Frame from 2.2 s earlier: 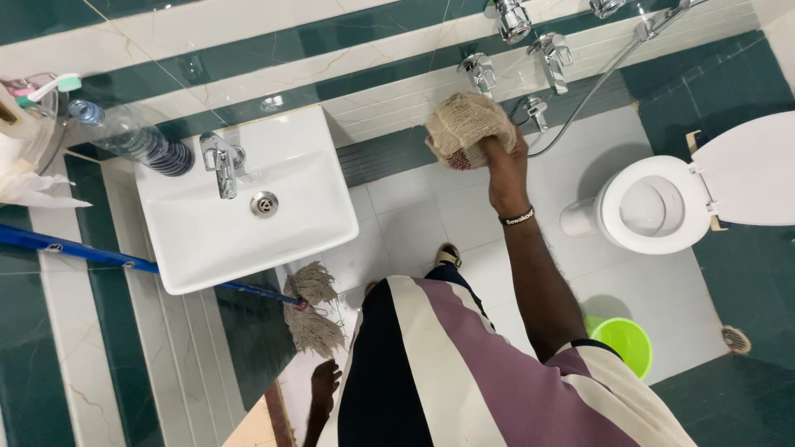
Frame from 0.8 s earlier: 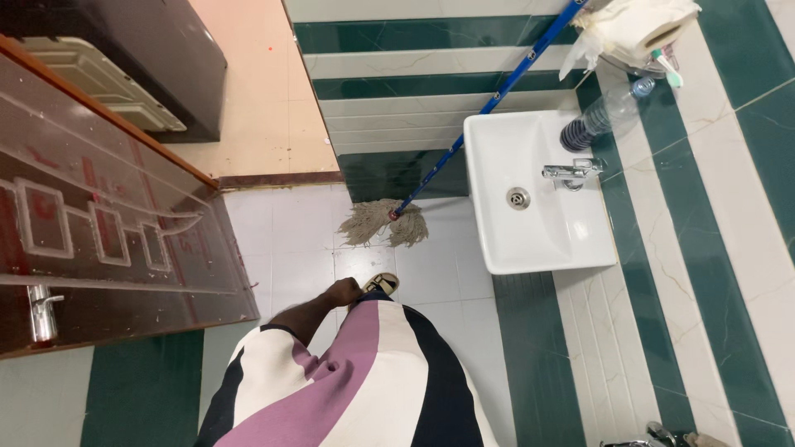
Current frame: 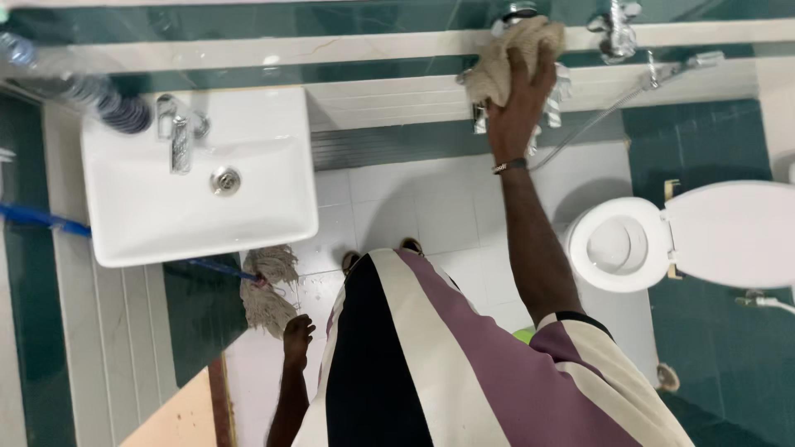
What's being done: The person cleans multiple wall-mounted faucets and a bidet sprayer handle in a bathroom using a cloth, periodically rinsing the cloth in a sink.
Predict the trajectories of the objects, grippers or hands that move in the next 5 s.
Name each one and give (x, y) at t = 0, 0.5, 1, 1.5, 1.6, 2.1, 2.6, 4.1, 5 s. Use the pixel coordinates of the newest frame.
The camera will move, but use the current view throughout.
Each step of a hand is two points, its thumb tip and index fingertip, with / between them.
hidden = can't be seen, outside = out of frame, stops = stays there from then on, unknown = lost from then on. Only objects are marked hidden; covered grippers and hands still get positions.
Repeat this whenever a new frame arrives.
beige cleaning cloth: (509, 60) (595, 133) (575, 167) (580, 187) (591, 194) (665, 227) (681, 167) (735, 215) (451, 149)
left hand: (310, 312)/(311, 307) (301, 299)/(302, 296) (301, 288)/(303, 288) (300, 288)/(301, 287) (306, 285)/(308, 285) (472, 244)/(472, 232) (617, 145)/(602, 123) (545, 204)/(543, 193) (358, 185)/(399, 190)
right hand: (489, 90)/(511, 53) (596, 147)/(631, 129) (573, 182)/(607, 161) (589, 196)/(615, 185) (593, 213)/(621, 197) (665, 243)/(701, 229) (705, 167)/(711, 151) (772, 233)/(760, 207) (497, 168)/(482, 132)

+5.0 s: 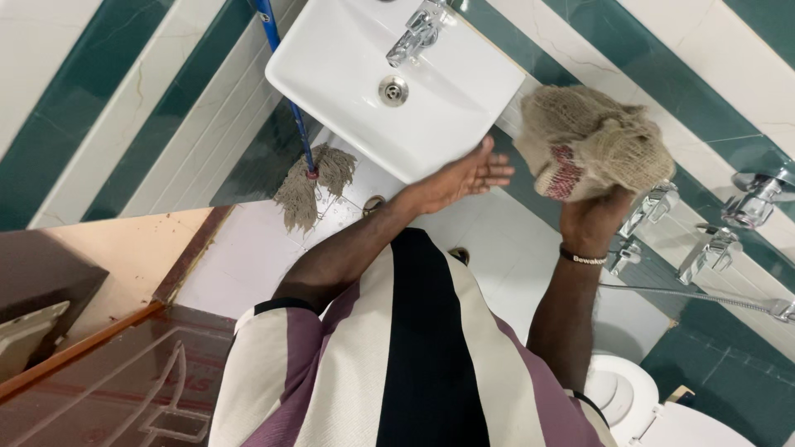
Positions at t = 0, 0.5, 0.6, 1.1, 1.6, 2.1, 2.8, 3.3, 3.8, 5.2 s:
beige cleaning cloth: (590, 143) (442, 87) (430, 67) (421, 48) (411, 94) (426, 99) (433, 174) (432, 176) (445, 164) (445, 93)
left hand: (484, 140)/(504, 163) (440, 23)/(455, 28) (447, 27)/(457, 29) (427, 20)/(436, 11) (416, 140)/(409, 40) (442, 126)/(434, 76) (447, 176)/(458, 181) (442, 192)/(445, 192) (454, 170)/(467, 160) (314, 243)/(314, 242)
right hand: (635, 179)/(629, 138) (450, 156)/(465, 109) (452, 152)/(461, 100) (410, 94)/(427, 60) (404, 122)/(412, 38) (432, 88)/(440, 29) (450, 187)/(425, 133) (461, 152)/(433, 133) (472, 149)/(449, 121) (467, 116)/(461, 56)

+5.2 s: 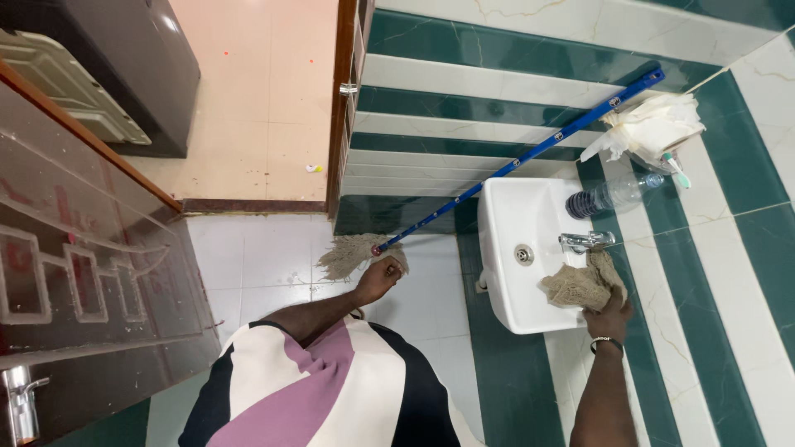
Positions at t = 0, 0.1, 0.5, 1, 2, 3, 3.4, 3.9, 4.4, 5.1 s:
beige cleaning cloth: (584, 286) (590, 283) (586, 296) (547, 231) (556, 258) (513, 238) (506, 208) (521, 209) (541, 208) (540, 224)
left hand: (399, 272)/(398, 271) (410, 278)/(409, 278) (425, 261)/(425, 259) (496, 257)/(544, 219) (532, 285)/(570, 237) (519, 256)/(524, 260) (504, 226)/(513, 219) (524, 204)/(538, 196) (531, 214)/(541, 217) (525, 218)/(550, 211)
right hand: (582, 313)/(619, 280) (582, 306)/(617, 271) (578, 307)/(611, 300) (541, 244)/(570, 236) (573, 263)/(614, 252) (553, 241)/(549, 225) (537, 218)/(548, 203) (516, 218)/(532, 217) (541, 218)/(573, 195) (547, 232)/(556, 228)

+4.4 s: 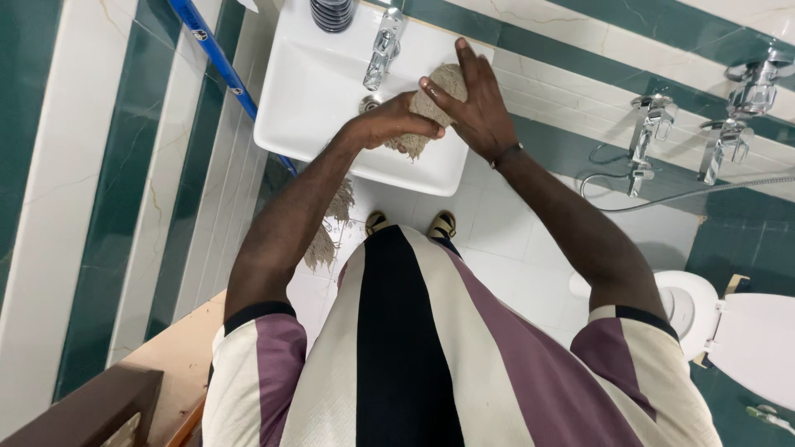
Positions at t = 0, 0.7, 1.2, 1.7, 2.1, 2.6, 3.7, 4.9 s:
beige cleaning cloth: (430, 109) (440, 93) (442, 94) (519, 74) (636, 124) (648, 174) (723, 94) (673, 172)
left hand: (436, 127)/(437, 104) (427, 107)/(427, 76) (428, 96)/(430, 79) (446, 95)/(422, 53) (575, 148)/(574, 126) (658, 159)/(650, 146) (685, 52)/(683, 36) (711, 123)/(717, 116)
right hand: (441, 110)/(428, 72) (452, 89)/(450, 76) (447, 113)/(453, 96) (509, 96)/(542, 54) (645, 129)/(651, 122) (667, 180)/(636, 186) (683, 39)/(686, 22) (675, 151)/(650, 155)

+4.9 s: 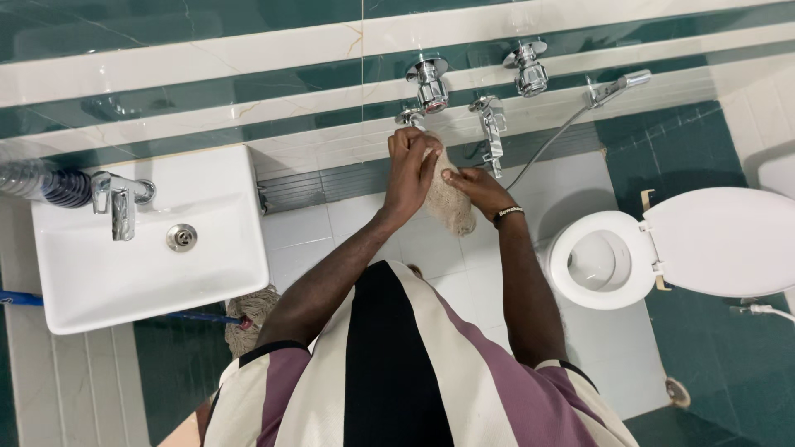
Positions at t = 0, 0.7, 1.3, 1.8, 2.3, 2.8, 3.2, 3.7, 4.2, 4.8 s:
beige cleaning cloth: (447, 196) (582, 135) (508, 107) (502, 92) (487, 73) (505, 121) (491, 156) (498, 129) (517, 176) (487, 187)
left hand: (436, 153)/(436, 146) (422, 177)/(424, 175) (333, 247)/(336, 246) (327, 314)/(325, 315) (405, 191)/(402, 186) (381, 233)/(381, 229) (372, 246)/(372, 242) (364, 256)/(363, 254) stops
right hand: (444, 175)/(444, 177) (621, 132)/(625, 105) (549, 66)/(554, 62) (503, 78)/(522, 59) (481, 113)/(491, 86) (515, 95)/(531, 79) (534, 136)/(531, 124) (494, 132)/(511, 119) (517, 167)/(526, 153) (512, 158)/(511, 148)

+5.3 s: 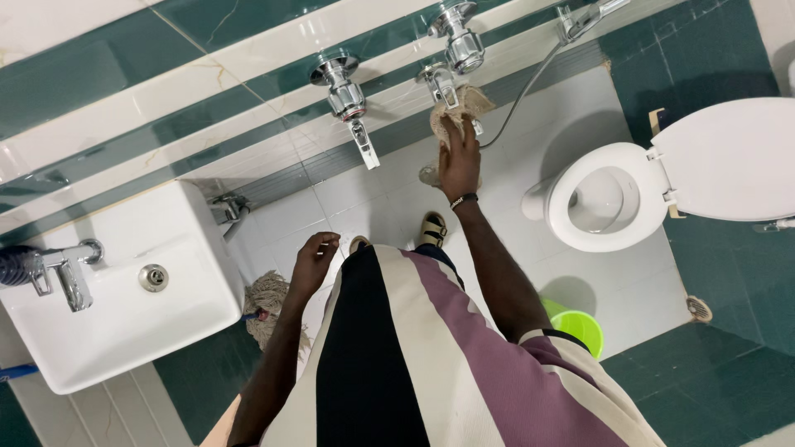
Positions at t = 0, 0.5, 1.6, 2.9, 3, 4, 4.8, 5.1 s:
beige cleaning cloth: (452, 122) (366, 106) (394, 156) (488, 156) (517, 102) outside outside (518, 39)
left hand: (337, 240)/(337, 235) (322, 246)/(324, 241) (317, 256)/(319, 251) (331, 233)/(334, 230) (345, 206)/(348, 204) outside outside outside
right hand: (443, 145)/(446, 116) (361, 123)/(357, 95) (395, 113)/(401, 89) (504, 143)/(516, 115) (539, 96)/(559, 66) outside outside outside

